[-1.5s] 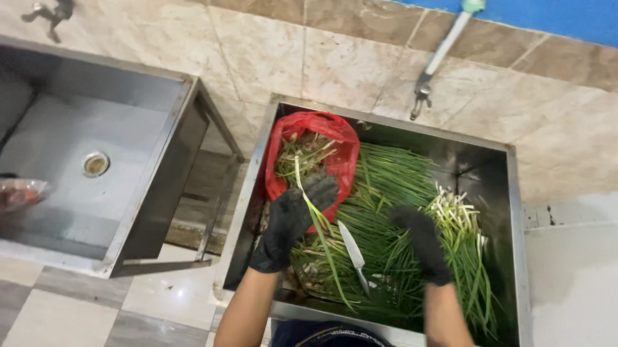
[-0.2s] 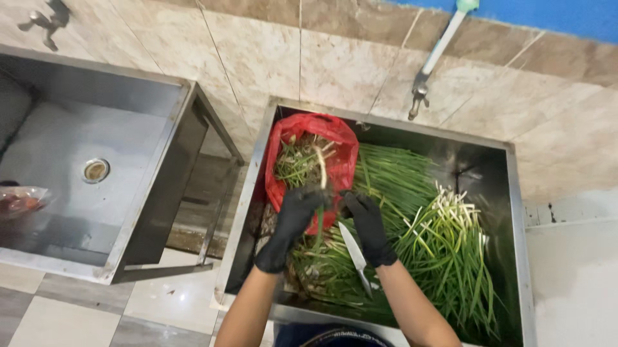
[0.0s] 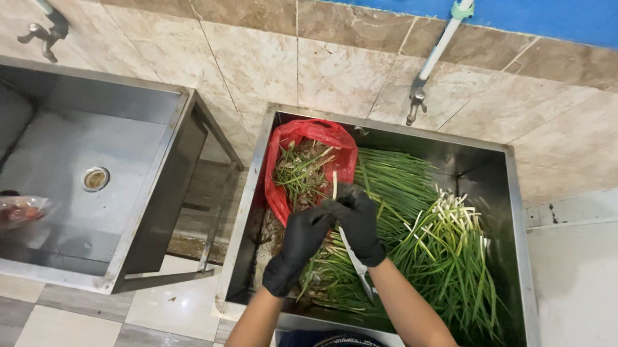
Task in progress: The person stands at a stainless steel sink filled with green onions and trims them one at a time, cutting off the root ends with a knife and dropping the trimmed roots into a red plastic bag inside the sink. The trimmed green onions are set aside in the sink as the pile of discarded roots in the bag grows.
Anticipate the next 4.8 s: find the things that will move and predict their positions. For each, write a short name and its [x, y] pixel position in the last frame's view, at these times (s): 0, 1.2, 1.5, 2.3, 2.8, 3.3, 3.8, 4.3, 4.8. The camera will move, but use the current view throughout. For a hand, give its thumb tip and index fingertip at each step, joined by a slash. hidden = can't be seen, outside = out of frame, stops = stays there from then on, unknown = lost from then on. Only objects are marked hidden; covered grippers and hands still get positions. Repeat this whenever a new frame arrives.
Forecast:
steel kitchen knife: [358, 265] [358, 265] [358, 265] [366, 266] [420, 274] [380, 247] [324, 209] [356, 206] [357, 235]
single green onion: [335, 207] [327, 214] [477, 257] hidden hidden hidden hidden hidden hidden
bunch of green onions: hidden hidden hidden [327, 253] [341, 259] [339, 213] [326, 233] [301, 241] [298, 247]
left hand: [330, 218]/[330, 214] [326, 213]/[331, 212] [316, 246]/[319, 246] [308, 228]/[311, 229] [343, 223]/[335, 218] [344, 195]/[322, 176] [333, 212]/[329, 208] [317, 212]/[316, 208] [306, 223]/[313, 218]
right hand: [332, 203]/[331, 201] [336, 230]/[334, 229] [463, 271]/[472, 270] [363, 263]/[370, 262] [413, 278]/[412, 276] [417, 249]/[419, 245] [339, 216]/[344, 213] [366, 216]/[374, 220] [344, 239]/[355, 240]

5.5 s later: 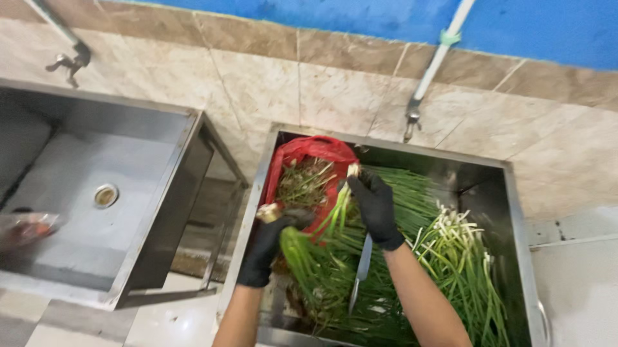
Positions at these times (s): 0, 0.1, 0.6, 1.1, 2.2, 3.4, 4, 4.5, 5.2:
bunch of green onions: [297, 246] [285, 248] [305, 244] [286, 252] [280, 246] [269, 261] [292, 262] [334, 262] [300, 255]
single green onion: hidden hidden hidden [292, 229] [278, 227] [444, 175] [486, 196] [472, 206] hidden
left hand: [288, 222]/[296, 218] [276, 214]/[282, 215] [322, 209]/[316, 194] [280, 207]/[278, 203] [269, 213]/[267, 208] [268, 231]/[272, 224] [310, 243]/[308, 237] [361, 241]/[358, 241] [311, 217]/[313, 219]
right hand: [348, 181]/[345, 182] [363, 168]/[361, 167] [314, 183]/[316, 188] [304, 159]/[302, 170] [294, 164]/[295, 155] [468, 161]/[443, 163] [514, 179]/[493, 178] [502, 186]/[476, 188] [488, 250]/[501, 253]

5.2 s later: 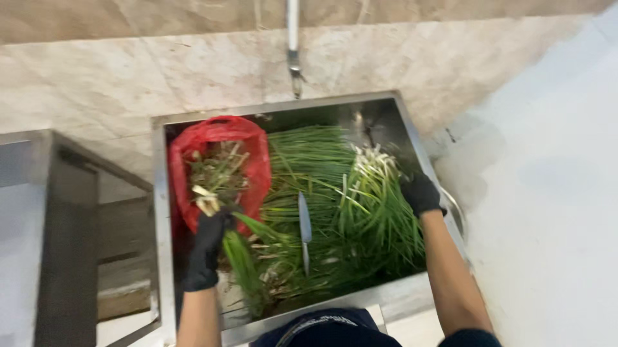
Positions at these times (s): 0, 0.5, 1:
single green onion: hidden [267, 213] [232, 176]
left hand: [229, 203]/[233, 204] [223, 204]/[216, 192] [237, 191]/[230, 190]
right hand: [394, 172]/[405, 170] [261, 199]/[250, 202] [221, 154]/[210, 161]

